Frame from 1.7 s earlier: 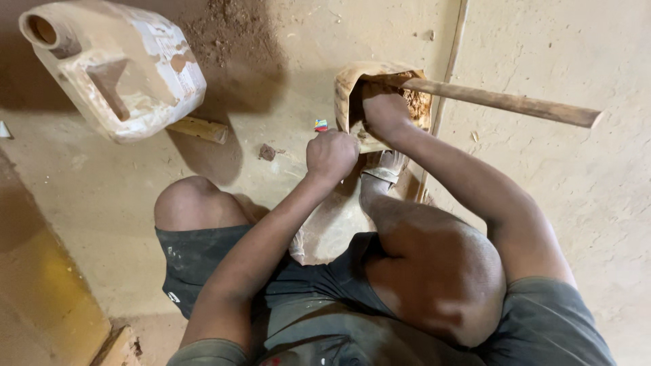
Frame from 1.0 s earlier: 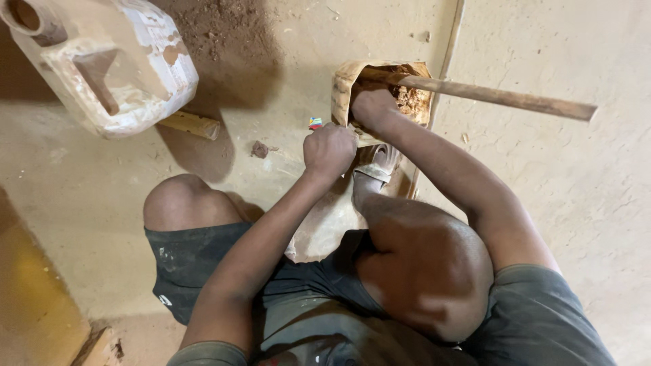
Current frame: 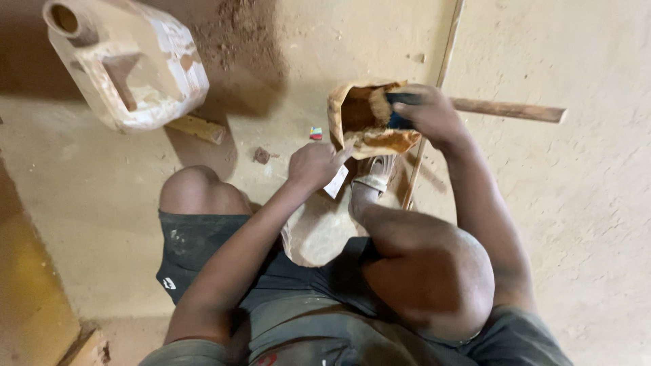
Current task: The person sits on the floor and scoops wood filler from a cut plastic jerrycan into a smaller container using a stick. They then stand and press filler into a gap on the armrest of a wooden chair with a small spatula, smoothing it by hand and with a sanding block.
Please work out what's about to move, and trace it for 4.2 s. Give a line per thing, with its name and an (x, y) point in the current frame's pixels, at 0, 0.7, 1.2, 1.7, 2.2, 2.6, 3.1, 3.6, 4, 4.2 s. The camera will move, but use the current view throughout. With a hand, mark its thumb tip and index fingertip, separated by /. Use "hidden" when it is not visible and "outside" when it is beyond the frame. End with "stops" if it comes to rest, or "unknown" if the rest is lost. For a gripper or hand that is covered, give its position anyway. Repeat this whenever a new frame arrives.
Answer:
dark blue putty scraper: (401, 110) outside hidden hidden outside outside outside outside outside outside
square grey metal scraper plate: (336, 181) (640, 222) hidden outside outside outside outside outside outside outside
left hand: (355, 150)/(329, 163) (613, 226)/(604, 197) unknown
right hand: (397, 105)/(392, 102) outside unknown

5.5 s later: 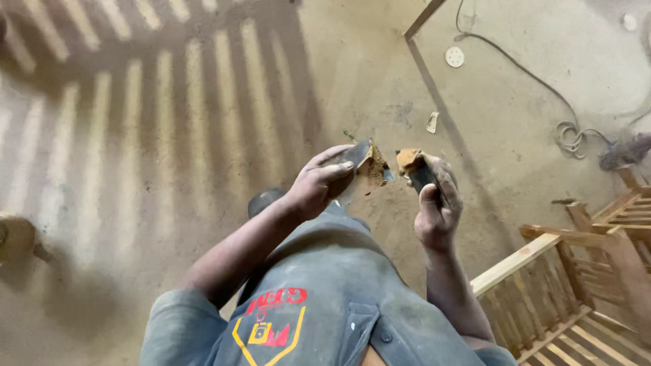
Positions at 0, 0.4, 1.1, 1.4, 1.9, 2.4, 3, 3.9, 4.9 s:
dark blue putty scraper: (420, 176) outside outside outside outside outside outside outside outside
square grey metal scraper plate: (364, 170) outside outside outside outside outside outside outside outside
left hand: (350, 164)/(360, 146) outside outside outside outside outside outside outside outside
right hand: (426, 181)/(423, 158) outside outside outside outside outside outside outside outside

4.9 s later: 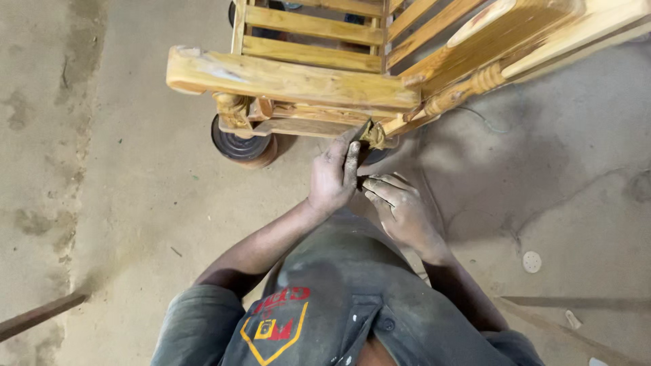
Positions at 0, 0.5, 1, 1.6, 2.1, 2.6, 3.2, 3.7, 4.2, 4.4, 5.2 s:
dark blue putty scraper: (363, 184) (368, 123) (398, 105) (414, 128) (359, 135) (360, 129) (388, 117) (402, 127) (384, 141) (445, 136) (368, 104)
square grey metal scraper plate: (368, 138) (368, 102) (346, 121) (361, 110) (375, 93) (373, 94) (357, 123) (365, 107) (367, 96) (374, 111) (373, 70)
left hand: (356, 144)/(360, 126) (358, 109)/(364, 95) (333, 89)/(349, 93) (350, 90)/(363, 90) (361, 94)/(372, 79) (359, 94)/(369, 81) (352, 99)/(365, 101) (356, 86)/(369, 84) (353, 76)/(368, 70) (361, 90)/(376, 86) (357, 72)/(369, 56)
right hand: (373, 192)/(364, 178) (373, 137)/(367, 120) (400, 115)/(405, 90) (409, 151)/(406, 124) (371, 146)/(368, 125) (374, 147)/(364, 125) (383, 138)/(382, 122) (407, 132)/(412, 112) (390, 150)/(390, 144) (446, 148)/(449, 129) (373, 114)/(375, 91)

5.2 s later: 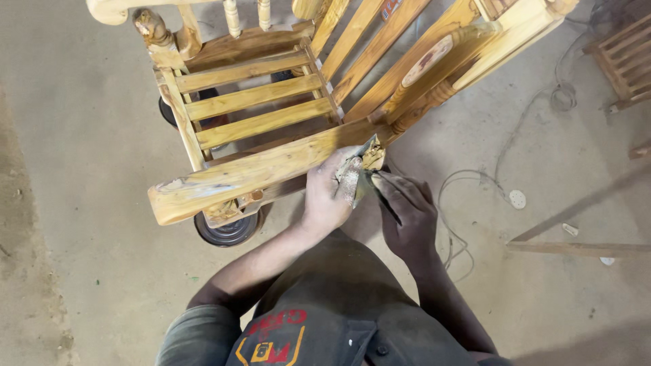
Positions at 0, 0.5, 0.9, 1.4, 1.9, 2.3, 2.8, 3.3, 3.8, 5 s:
dark blue putty scraper: (378, 189) (354, 170) (335, 217) (440, 193) (500, 186) (467, 195) (455, 143) (460, 48) (459, 42) (416, 72)
square grey metal scraper plate: (368, 160) (328, 181) (325, 171) (402, 195) (437, 183) (442, 165) (343, 157) (281, 139) (281, 134) (287, 128)
left hand: (355, 166)/(359, 149) (314, 172)/(320, 160) (310, 175)/(313, 160) (388, 183)/(399, 176) (426, 177)/(431, 167) (429, 173)/(429, 161) (323, 153)/(328, 149) (273, 135)/(271, 132) (275, 133)/(268, 128) (279, 128)/(274, 123)
right hand: (385, 195)/(380, 177) (364, 186)/(355, 167) (344, 217)/(333, 204) (443, 199)/(441, 177) (504, 203)/(502, 184) (469, 198)/(461, 185) (458, 147)/(454, 130) (456, 57)/(465, 35) (452, 62)/(456, 36) (407, 83)/(407, 68)

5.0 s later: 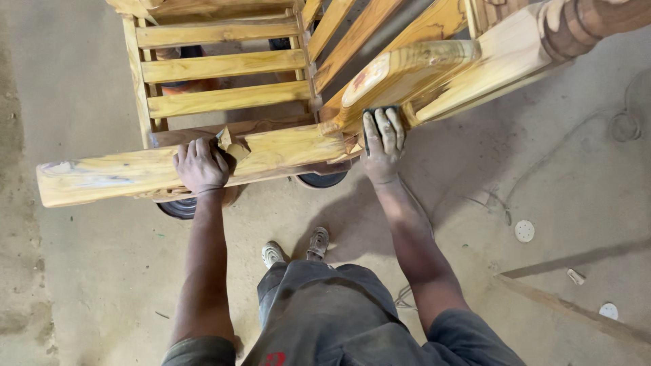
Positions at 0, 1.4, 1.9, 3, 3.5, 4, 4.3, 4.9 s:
dark blue putty scraper: (378, 118) (365, 133) (349, 135) (349, 153) (360, 143) (354, 157) (359, 147) (373, 142)
square grey metal scraper plate: (228, 146) (233, 142) (233, 144) (238, 145) stops
left hand: (217, 145)/(211, 138) (224, 143)/(216, 138) (224, 144)/(218, 137) (230, 145)/(222, 139) stops
right hand: (366, 129)/(366, 112) (363, 139)/(364, 120) (346, 147)/(346, 130) (353, 151)/(355, 139) (365, 142)/(366, 130) (355, 147)/(361, 135) (365, 145)/(367, 133) (378, 137)/(378, 124)

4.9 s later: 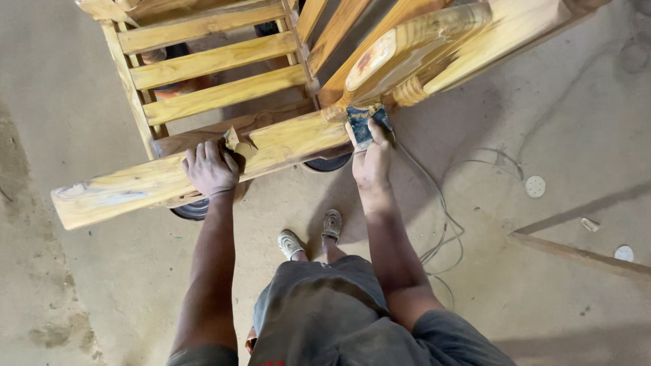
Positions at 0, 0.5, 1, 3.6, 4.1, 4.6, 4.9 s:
dark blue putty scraper: (369, 125) (393, 177) (419, 186) hidden (400, 175) (403, 188) (416, 188)
square grey metal scraper plate: (235, 143) (242, 150) (244, 145) hidden (252, 151) stops
left hand: (227, 146)/(220, 141) (228, 148)/(231, 134) (229, 138)/(223, 127) (171, 120)/(162, 116) (222, 214)/(215, 194) outside (394, 202)/(388, 188)
right hand: (374, 120)/(372, 106) (399, 174)/(389, 164) (426, 181)/(421, 174) unknown

